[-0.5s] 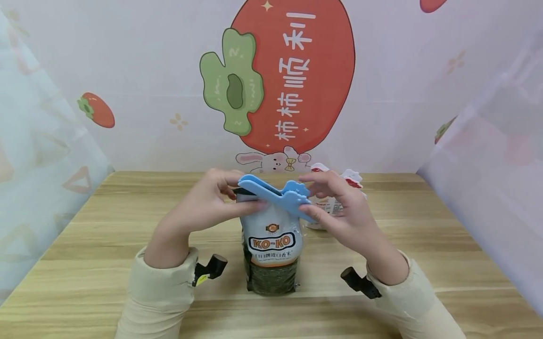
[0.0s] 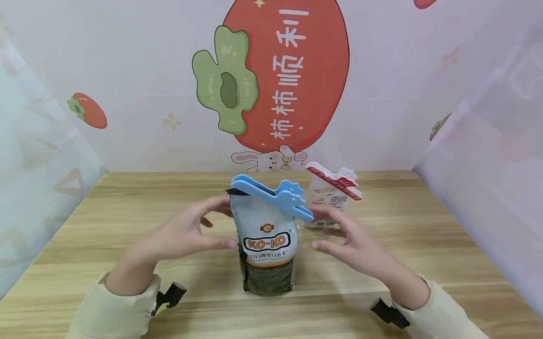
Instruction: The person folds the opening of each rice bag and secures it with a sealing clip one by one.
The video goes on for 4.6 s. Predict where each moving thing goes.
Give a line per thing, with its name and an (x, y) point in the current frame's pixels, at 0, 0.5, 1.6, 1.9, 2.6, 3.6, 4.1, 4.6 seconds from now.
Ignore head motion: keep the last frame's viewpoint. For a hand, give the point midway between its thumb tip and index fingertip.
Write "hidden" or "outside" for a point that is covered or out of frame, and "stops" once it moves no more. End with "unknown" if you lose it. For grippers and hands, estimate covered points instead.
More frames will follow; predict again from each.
KO-KO rice bag: (266, 243) (266, 244) (259, 237) (254, 231) (247, 216) (243, 198) (242, 191) (241, 188)
blue sealing clip: (272, 197) (272, 197) (264, 192) (259, 186) (252, 172) (248, 155) (247, 150) (247, 147)
left hand: (239, 224) (248, 249) (247, 253) (242, 248) (237, 234) (233, 217) (233, 210) (233, 207)
right hand: (309, 227) (293, 254) (273, 252) (267, 248) (261, 231) (257, 213) (256, 207) (254, 205)

